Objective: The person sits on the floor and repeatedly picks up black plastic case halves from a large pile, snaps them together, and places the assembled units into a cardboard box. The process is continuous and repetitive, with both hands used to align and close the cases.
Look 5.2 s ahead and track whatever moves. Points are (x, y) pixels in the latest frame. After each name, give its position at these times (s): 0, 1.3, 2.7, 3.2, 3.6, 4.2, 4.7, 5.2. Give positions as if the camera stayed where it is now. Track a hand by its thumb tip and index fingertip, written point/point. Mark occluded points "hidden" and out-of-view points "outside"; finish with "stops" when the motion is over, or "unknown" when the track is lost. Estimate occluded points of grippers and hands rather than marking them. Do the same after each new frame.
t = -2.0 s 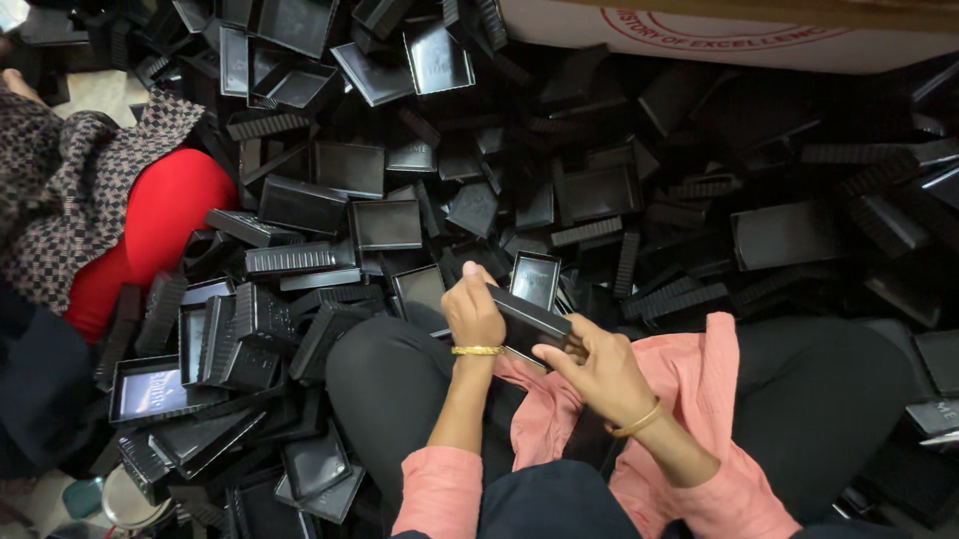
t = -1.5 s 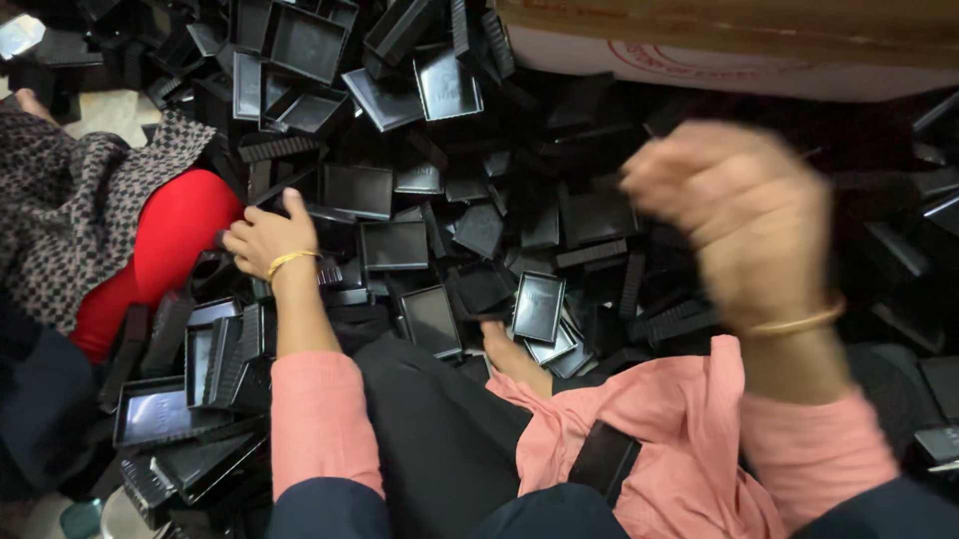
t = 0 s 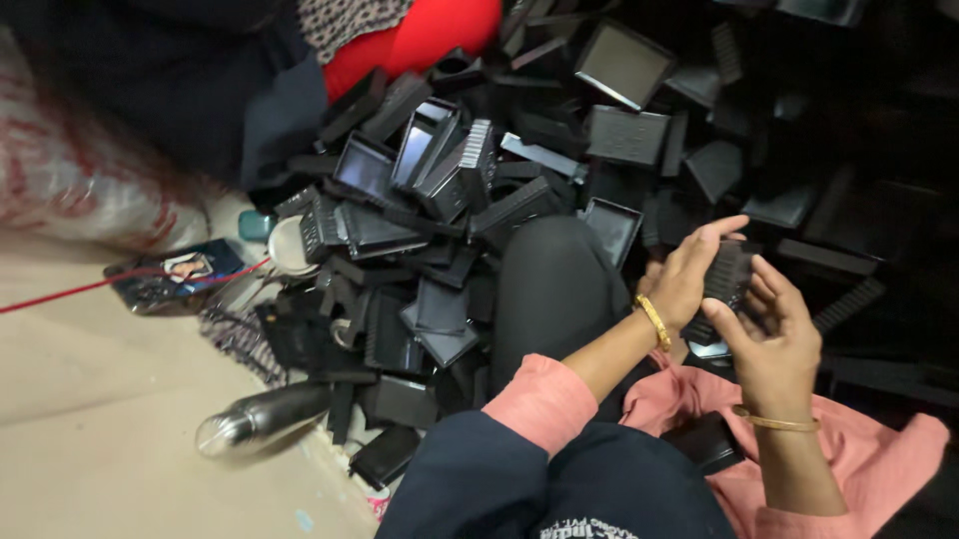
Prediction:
black plastic case half: (442, 307) (466, 305) (560, 310) (598, 279) hidden hidden hidden hidden
black ribbed case half: hidden (667, 220) (577, 307) (605, 274) hidden hidden hidden hidden
black ribbed case half: hidden hidden hidden hidden (510, 166) (590, 247) (567, 292) (576, 315)
black plastic case half: hidden hidden hidden hidden hidden (630, 265) (588, 292) (587, 317)
left hand: (709, 227)/(744, 217) (450, 315)/(458, 284) (538, 275)/(579, 245) (529, 240)/(528, 257) (516, 177)/(535, 165) (604, 271)/(610, 211) (515, 281)/(555, 249) (526, 264)/(580, 247)
right hand: (707, 307)/(751, 260) (649, 273)/(640, 203) (574, 366)/(596, 297) (618, 329)/(645, 291) (730, 275)/(725, 259) (614, 287)/(630, 254) (612, 333)/(625, 279) (569, 372)/(608, 295)

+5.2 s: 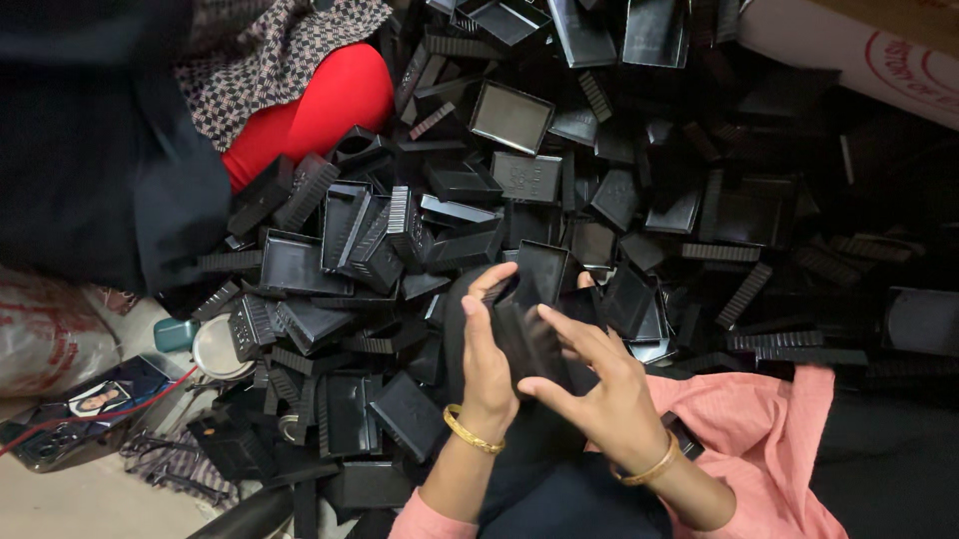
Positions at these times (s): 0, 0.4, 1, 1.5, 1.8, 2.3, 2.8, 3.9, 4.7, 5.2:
black ribbed case half: (521, 337) (526, 356) hidden hidden hidden hidden hidden hidden hidden hidden
black ribbed case half: (465, 247) (465, 247) (463, 233) (357, 279) (452, 285) (492, 275) (509, 303) hidden hidden hidden
black plastic case half: (458, 211) (458, 211) (457, 209) (456, 207) (523, 219) (512, 269) (515, 296) hidden hidden hidden
black ribbed case half: hidden hidden hidden hidden hidden hidden hidden (363, 302) (491, 281) (491, 297)
black plastic case half: hidden hidden hidden hidden hidden hidden hidden (473, 212) (504, 278) (494, 303)
left hand: (465, 301)/(511, 273) (474, 288)/(490, 305) (501, 206)/(481, 204) (306, 256)/(328, 211) (386, 246)/(439, 210) (459, 241)/(491, 207) (461, 234)/(463, 262) (309, 264)/(349, 225) (456, 251)/(492, 220) (423, 239)/(446, 261)
right hand: (527, 392)/(545, 312) (537, 401)/(535, 350) (823, 120)/(802, 106) (465, 222)/(466, 197) (511, 263)/(535, 220) (506, 323)/(535, 249) (516, 345)/(525, 300) (472, 228)/(483, 203) (493, 329)/(523, 258) (500, 331)/(517, 293)

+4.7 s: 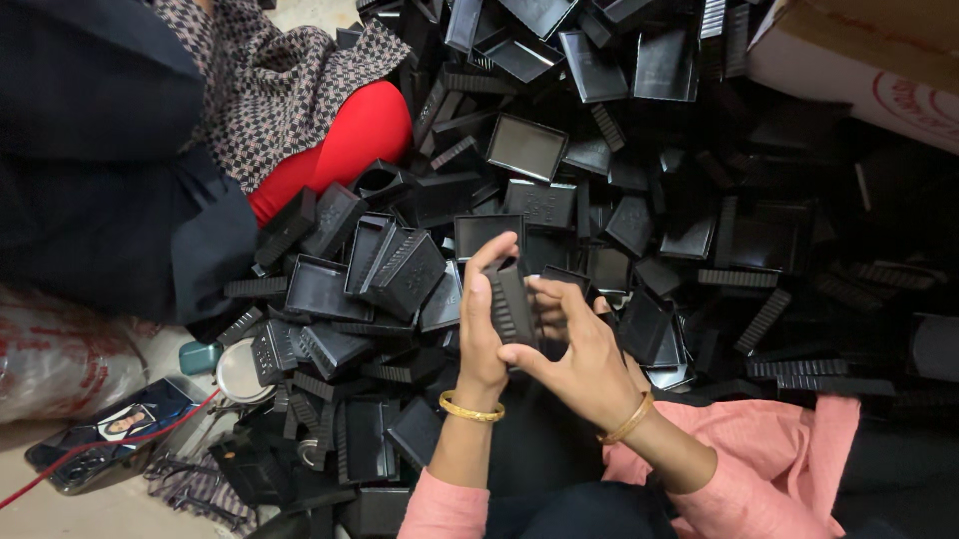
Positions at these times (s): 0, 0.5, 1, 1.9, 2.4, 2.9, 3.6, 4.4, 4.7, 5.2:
black plastic case half: (518, 304) (510, 329) hidden hidden hidden hidden hidden hidden hidden hidden
black plastic case half: (487, 235) (487, 235) (492, 241) (396, 317) (482, 342) (480, 342) (506, 336) hidden hidden hidden
black plastic case half: hidden hidden hidden (465, 255) (503, 308) (496, 308) (518, 330) hidden hidden hidden
black ribbed case half: (408, 273) (408, 273) (408, 273) (408, 273) (408, 273) (408, 273) (408, 273) (417, 298) (419, 304) (404, 296)
left hand: (473, 279)/(507, 247) (441, 267)/(463, 287) (543, 258)/(524, 251) (335, 300)/(366, 257) (442, 291)/(474, 263) (425, 296)/(480, 264) (454, 297)/(506, 274) (446, 270)/(418, 239) (424, 293)/(413, 271) (439, 310)/(431, 282)
right hand: (508, 354)/(537, 283) (516, 357)/(532, 319) (698, 178)/(686, 171) (480, 268)/(485, 259) (546, 291)/(544, 288) (507, 364)/(518, 299) (530, 382)/(534, 318) (853, 185)/(818, 190) (516, 283)/(494, 251) (488, 316)/(461, 292)

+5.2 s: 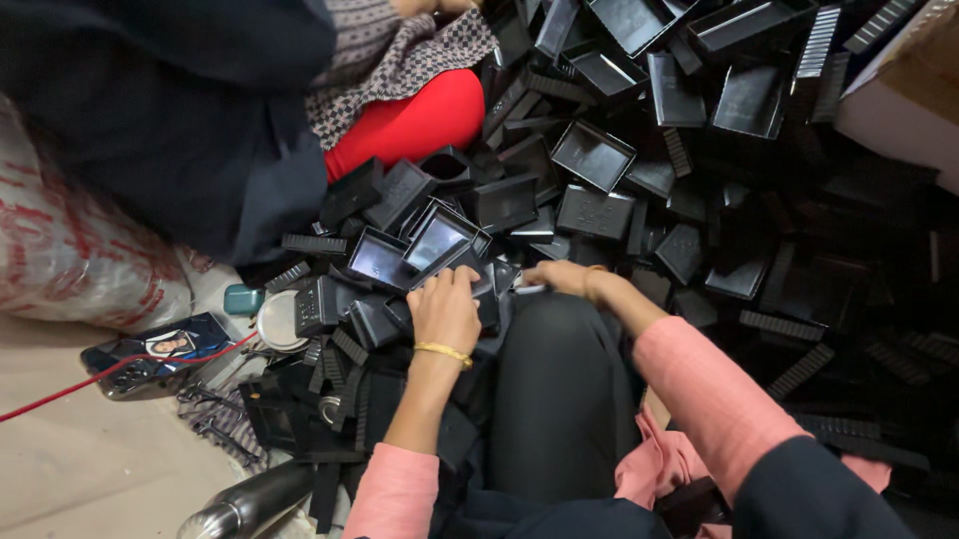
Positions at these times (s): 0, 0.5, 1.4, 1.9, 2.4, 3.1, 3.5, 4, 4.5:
black ribbed case half: (457, 277) (532, 279) (586, 333) (588, 370) (773, 210) hidden hidden hidden hidden
black plastic case half: (527, 284) (703, 259) (602, 340) (595, 371) (779, 211) hidden hidden hidden hidden
black plastic case half: hidden hidden hidden hidden hidden hidden (494, 264) (509, 345) (473, 324)
black plastic case half: hidden hidden hidden hidden hidden hidden hidden (577, 262) (553, 227)
left hand: (475, 300)/(473, 271) (512, 287)/(507, 230) (568, 321)/(587, 278) (584, 324)/(579, 309) (535, 260)/(506, 231) (493, 294)/(480, 267) (497, 297)/(484, 277) (524, 378)/(480, 314) (474, 341)/(464, 278)
right hand: (521, 315)/(498, 286) (718, 278)/(720, 256) (591, 385)/(628, 307) (593, 391)/(582, 342) (771, 303)/(771, 301) (623, 334)/(615, 289) (615, 289)/(606, 272) (584, 250)/(577, 232) (556, 241)/(555, 216)

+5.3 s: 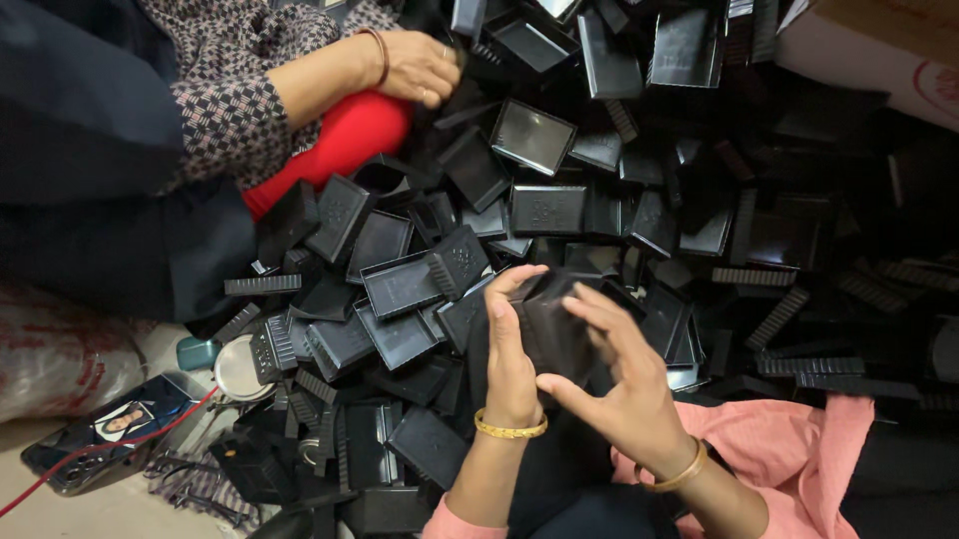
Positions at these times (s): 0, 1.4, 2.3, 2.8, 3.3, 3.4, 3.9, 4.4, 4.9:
black plastic case half: hidden (506, 237) (678, 373) (730, 406) (808, 332) outside hidden hidden hidden
black ribbed case half: hidden (551, 216) (760, 376) (741, 410) (817, 333) outside hidden hidden hidden
black plastic case half: hidden hidden hidden hidden hidden hidden (795, 133) (748, 358) (734, 379)
black ribbed case half: hidden hidden hidden hidden hidden hidden (795, 367) (776, 354) (743, 382)
left hand: (496, 303)/(535, 276) (508, 255)/(506, 212) (659, 330)/(663, 299) (750, 378)/(751, 353) (701, 323)/(697, 306) (731, 284)/(728, 244) (770, 164)/(860, 107) (761, 337)/(769, 305) (757, 332)/(774, 318)
right hand: (546, 384)/(567, 306) (575, 266)/(554, 190) (733, 399)/(774, 341) (727, 451)/(720, 386) (851, 374)/(861, 373) outside (829, 397)/(823, 356) (773, 383)/(801, 362) (738, 407)/(745, 357)

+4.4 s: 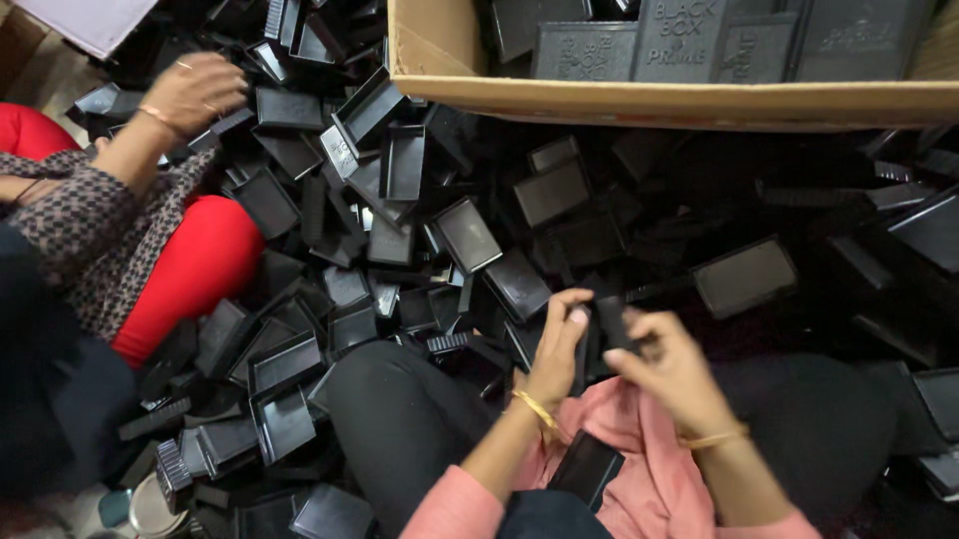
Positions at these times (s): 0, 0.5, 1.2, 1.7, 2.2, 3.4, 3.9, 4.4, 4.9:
cardboard box: (674, 60) (674, 60) (674, 60) outside outside hidden (582, 145) stops
black plastic case half: (584, 337) (575, 358) hidden hidden hidden hidden hidden hidden hidden
black ribbed case half: (611, 326) (583, 359) hidden hidden hidden hidden hidden hidden hidden
black plastic case half: hidden hidden hidden hidden hidden hidden (474, 299) (450, 363) (464, 435)
black plastic case half: hidden hidden hidden hidden hidden (641, 390) (632, 399) (640, 417) (490, 425)
left hand: (583, 317)/(587, 288) (560, 314)/(581, 297) (391, 9)/outside outside outside (331, 83)/(292, 34) (496, 325)/(478, 271) (471, 387)/(438, 323) (426, 386)/(464, 373)
right hand: (616, 351)/(632, 326) (593, 382)/(591, 338) (859, 67)/outside (581, 338)/(597, 311) (583, 339)/(601, 321) unknown

